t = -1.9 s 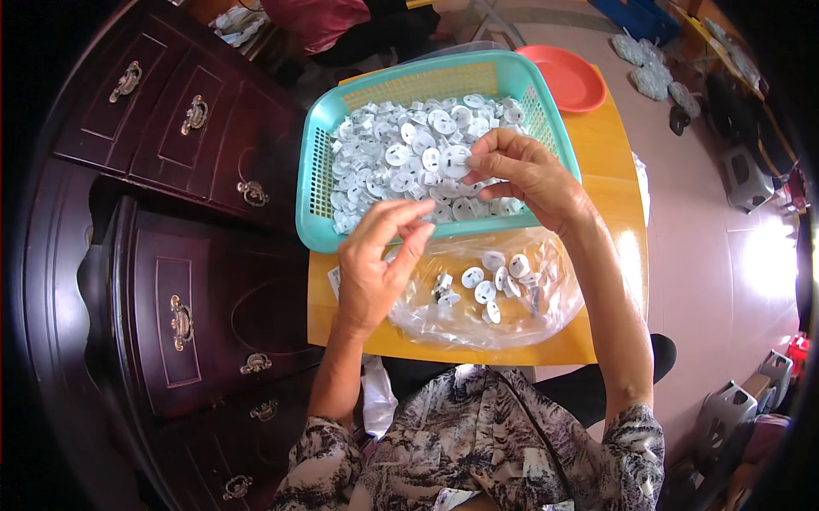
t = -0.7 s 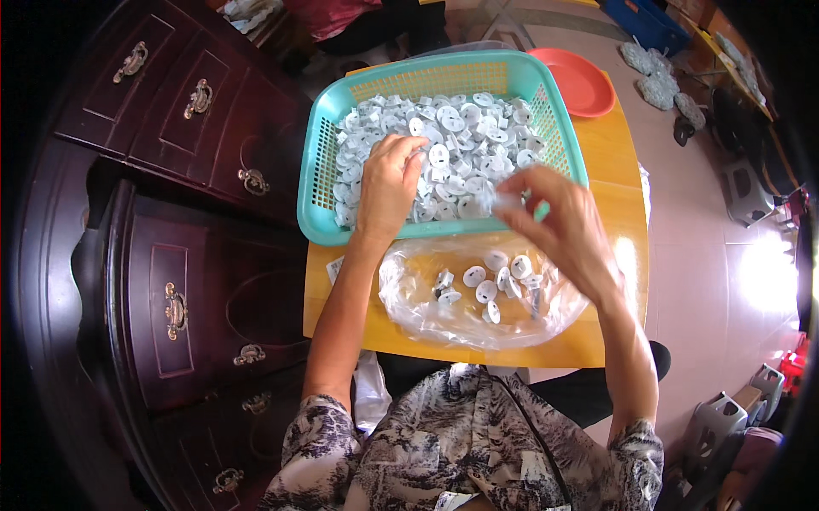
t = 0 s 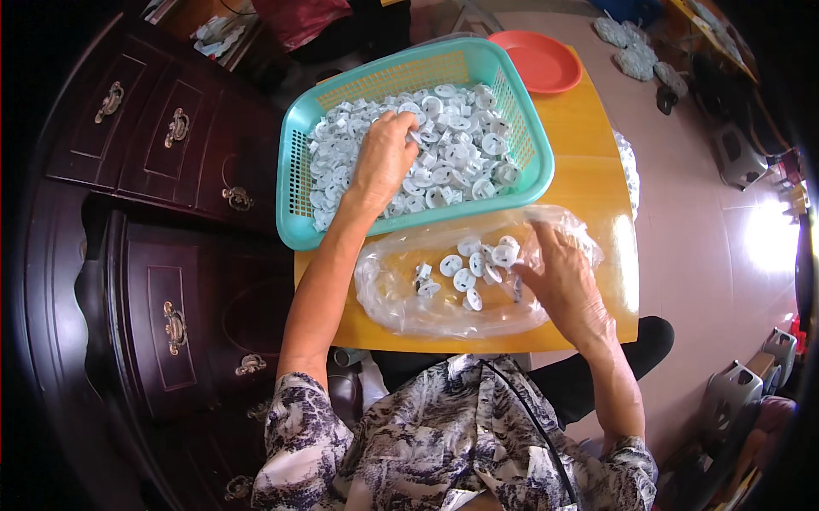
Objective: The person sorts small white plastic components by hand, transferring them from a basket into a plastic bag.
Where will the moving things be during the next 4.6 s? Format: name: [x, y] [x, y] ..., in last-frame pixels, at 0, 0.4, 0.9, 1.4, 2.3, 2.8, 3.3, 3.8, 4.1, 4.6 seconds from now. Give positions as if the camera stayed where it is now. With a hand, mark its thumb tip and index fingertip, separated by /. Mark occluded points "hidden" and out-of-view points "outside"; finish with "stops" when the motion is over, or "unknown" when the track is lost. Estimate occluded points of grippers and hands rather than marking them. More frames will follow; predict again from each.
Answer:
white round plastic component: [415, 133] [410, 140] [505, 258] [479, 251] hidden hidden hidden hidden hidden hidden
white round plastic component: hidden hidden hidden [467, 150] [492, 261] [493, 253] [493, 253] hidden hidden hidden
white round plastic component: hidden hidden hidden hidden [455, 189] [457, 178] [438, 175] [438, 300] hidden hidden
white round plastic component: hidden hidden hidden hidden hidden hidden hidden [500, 173] [498, 171] [502, 150]
left hand: [410, 141]/[413, 125] [404, 159]/[404, 135] [497, 284]/[509, 267] [449, 261]/[454, 244] [451, 196]/[475, 175] [459, 183]/[467, 174] [436, 175]/[447, 165] [438, 302]/[446, 289] [441, 287]/[447, 272] [442, 258]/[450, 242]
right hand: [527, 263]/[531, 223] [523, 250]/[521, 234] [498, 166]/[494, 153] [470, 162]/[463, 148] [504, 273]/[500, 264] [515, 262]/[514, 251] [523, 168]/[517, 154] [504, 182]/[502, 162] [501, 178]/[502, 160] [503, 163]/[505, 142]

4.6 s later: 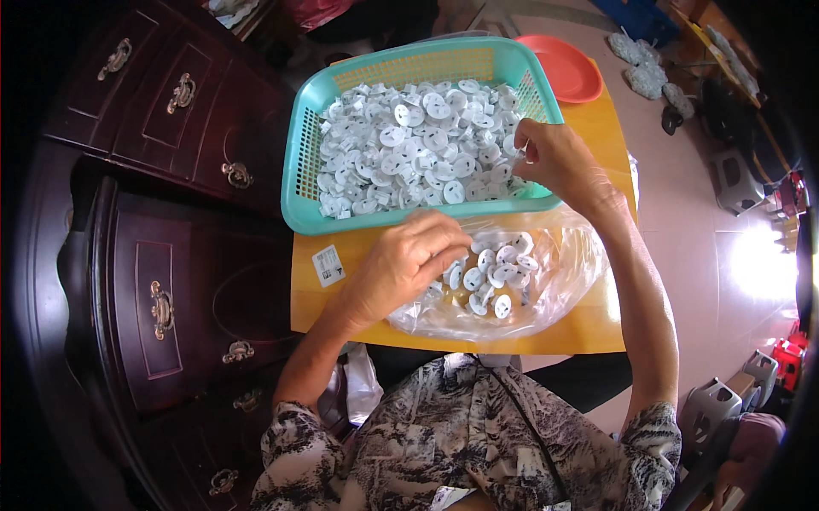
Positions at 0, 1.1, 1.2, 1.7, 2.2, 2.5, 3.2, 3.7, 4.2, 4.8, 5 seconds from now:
white round plastic component: [522, 153] [474, 276] [472, 279] [472, 279] [472, 279] [472, 279] hidden hidden hidden hidden hidden
white round plastic component: hidden hidden hidden hidden hidden [461, 160] [465, 242] [488, 261] hidden hidden hidden
white round plastic component: hidden hidden hidden hidden hidden hidden [503, 146] [490, 148] [490, 180] [509, 288] [510, 290]
left hand: [459, 256]/[469, 240] [458, 180]/[465, 151] [458, 178]/[460, 150] [463, 174]/[466, 151] [458, 168]/[465, 153] [453, 163]/[457, 153] [468, 246]/[471, 232] [479, 291]/[493, 278] [462, 275]/[466, 262] [410, 114]/[414, 88] [411, 110]/[421, 90]
right hand: [521, 166]/[526, 146] [488, 283]/[486, 262] [486, 283]/[484, 259] [511, 170]/[507, 157] [503, 158]/[504, 156] [505, 146]/[503, 150] [504, 148]/[506, 144] [493, 148]/[506, 141] [500, 184]/[523, 182] [511, 272]/[521, 262] [513, 250]/[524, 248]

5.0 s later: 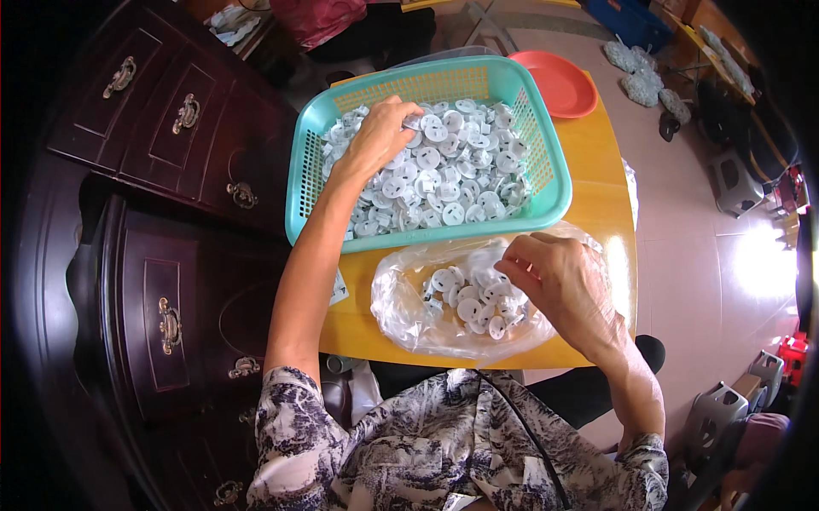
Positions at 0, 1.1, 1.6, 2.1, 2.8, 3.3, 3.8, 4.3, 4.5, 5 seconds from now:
white round plastic component: [412, 124] [403, 131] [390, 137] [462, 293] hidden hidden hidden hidden hidden hidden
white round plastic component: hidden hidden hidden hidden hidden [431, 139] [439, 151] [531, 277] [515, 288] [514, 292]
left hand: [410, 131]/[419, 111] [410, 132]/[414, 126] [399, 131]/[401, 123] [455, 312]/[463, 301] [464, 303]/[467, 291] [394, 150]/[393, 142] [397, 151]/[398, 143] [394, 154]/[394, 148] [394, 155]/[394, 150] [399, 159]/[399, 152]

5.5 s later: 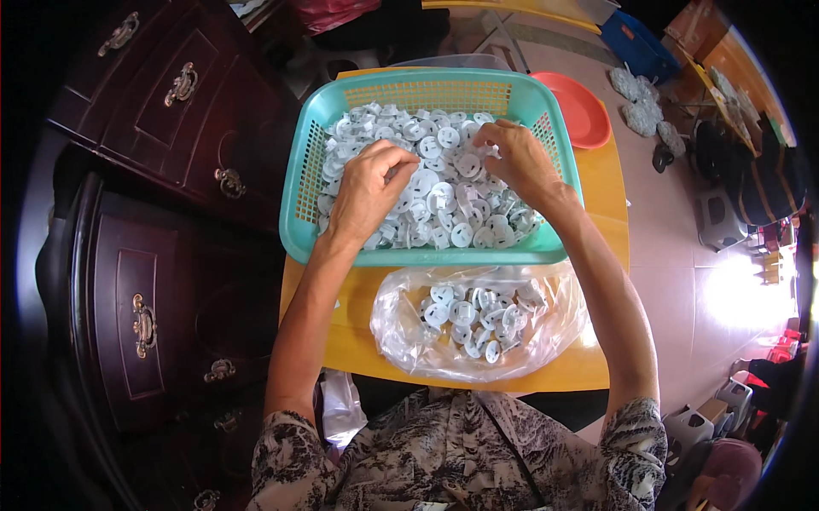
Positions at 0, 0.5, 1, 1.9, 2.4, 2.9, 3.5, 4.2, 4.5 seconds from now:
white round plastic component: [489, 151] [493, 148] [535, 279] hidden hidden hidden hidden hidden hidden
white round plastic component: hidden hidden hidden [477, 167] [507, 318] [509, 326] hidden hidden hidden
white round plastic component: hidden hidden hidden hidden hidden [503, 182] [492, 321] hidden hidden
left hand: [413, 168]/[414, 161] [414, 165]/[416, 158] [419, 166]/[420, 160] [473, 181]/[482, 165] [496, 333]/[511, 312] [498, 335]/[513, 317] [459, 161]/[464, 147] [460, 145]/[473, 129] [455, 130]/[465, 117]
right hand: [493, 160]/[482, 145] [503, 147]/[501, 135] [552, 275]/[540, 256] [529, 202]/[519, 189] [517, 183]/[500, 167] [511, 178]/[504, 171] [505, 330]/[498, 311] [504, 153]/[495, 138] [501, 148]/[483, 137]

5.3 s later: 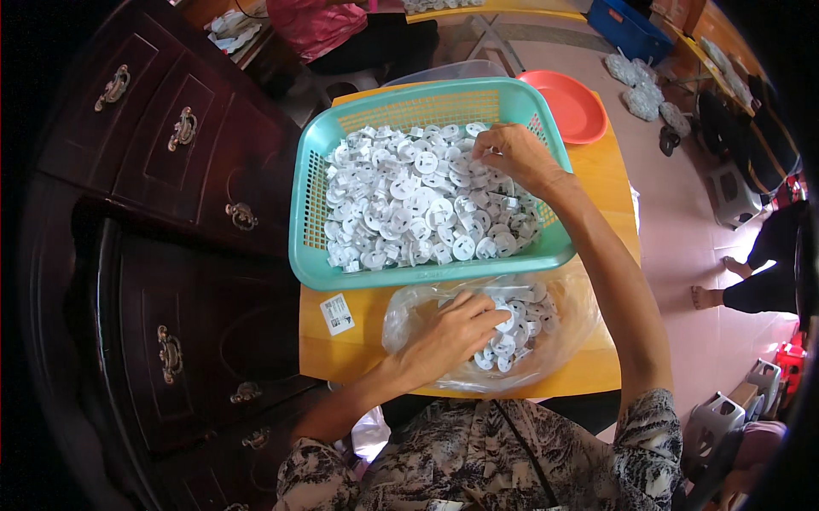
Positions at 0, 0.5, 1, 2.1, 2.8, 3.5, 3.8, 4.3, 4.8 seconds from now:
white round plastic component: [484, 158] [477, 164] [535, 313] hidden hidden hidden hidden hidden hidden
white round plastic component: hidden hidden hidden hidden [455, 180] [472, 324] [478, 311] [458, 319] hidden
white round plastic component: hidden hidden hidden hidden hidden hidden [492, 164] [506, 199] [486, 318]
left hand: [489, 337]/[505, 318] [489, 332]/[503, 307] [436, 269]/[437, 250] [454, 175]/[463, 159] [447, 185]/[462, 175] [480, 333]/[488, 321] [470, 332]/[479, 314] [457, 324]/[465, 305] [466, 207]/[467, 192]
right hand: [483, 159]/[482, 154] [494, 161]/[496, 157] [552, 307]/[552, 300] [511, 184]/[501, 167] [505, 169]/[499, 167] [501, 164]/[497, 163] [496, 163]/[496, 160] [516, 194]/[505, 180] [494, 324]/[486, 311]

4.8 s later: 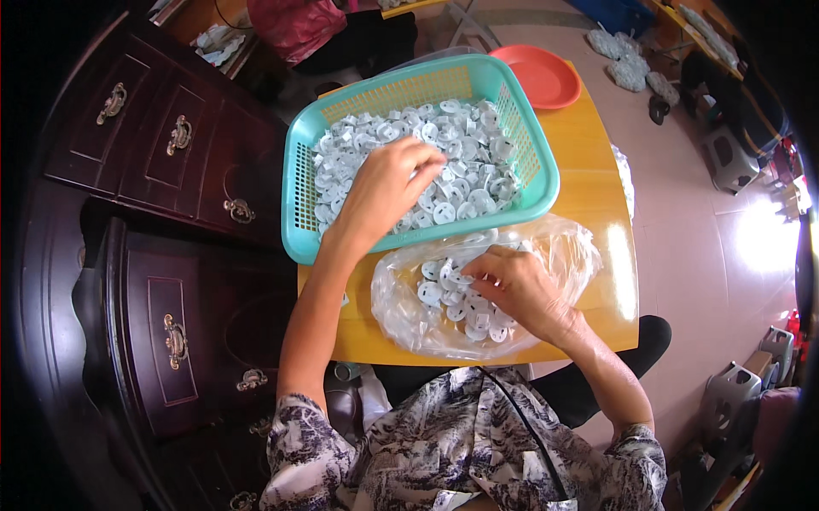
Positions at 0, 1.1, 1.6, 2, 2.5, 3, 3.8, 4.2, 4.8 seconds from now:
white round plastic component: hidden hidden [453, 125] [460, 122] [450, 287] hidden hidden hidden hidden
white round plastic component: hidden hidden hidden hidden hidden hidden hidden [496, 118] [477, 130]
left hand: [438, 173]/[439, 160] [453, 140]/[454, 136] [456, 135]/[461, 126] [459, 127]/[462, 116] [459, 285]/[470, 277] [468, 327]/[469, 313] [477, 321]/[474, 306] [471, 311]/[467, 299] [458, 163]/[458, 145]
right hand: [479, 286]/[471, 274] [507, 151]/[506, 147] [497, 143]/[494, 133] [490, 146]/[487, 141] [495, 137]/[494, 134] [507, 131]/[507, 132] [506, 131]/[505, 132] [499, 113]/[500, 122] [498, 133]/[492, 133]

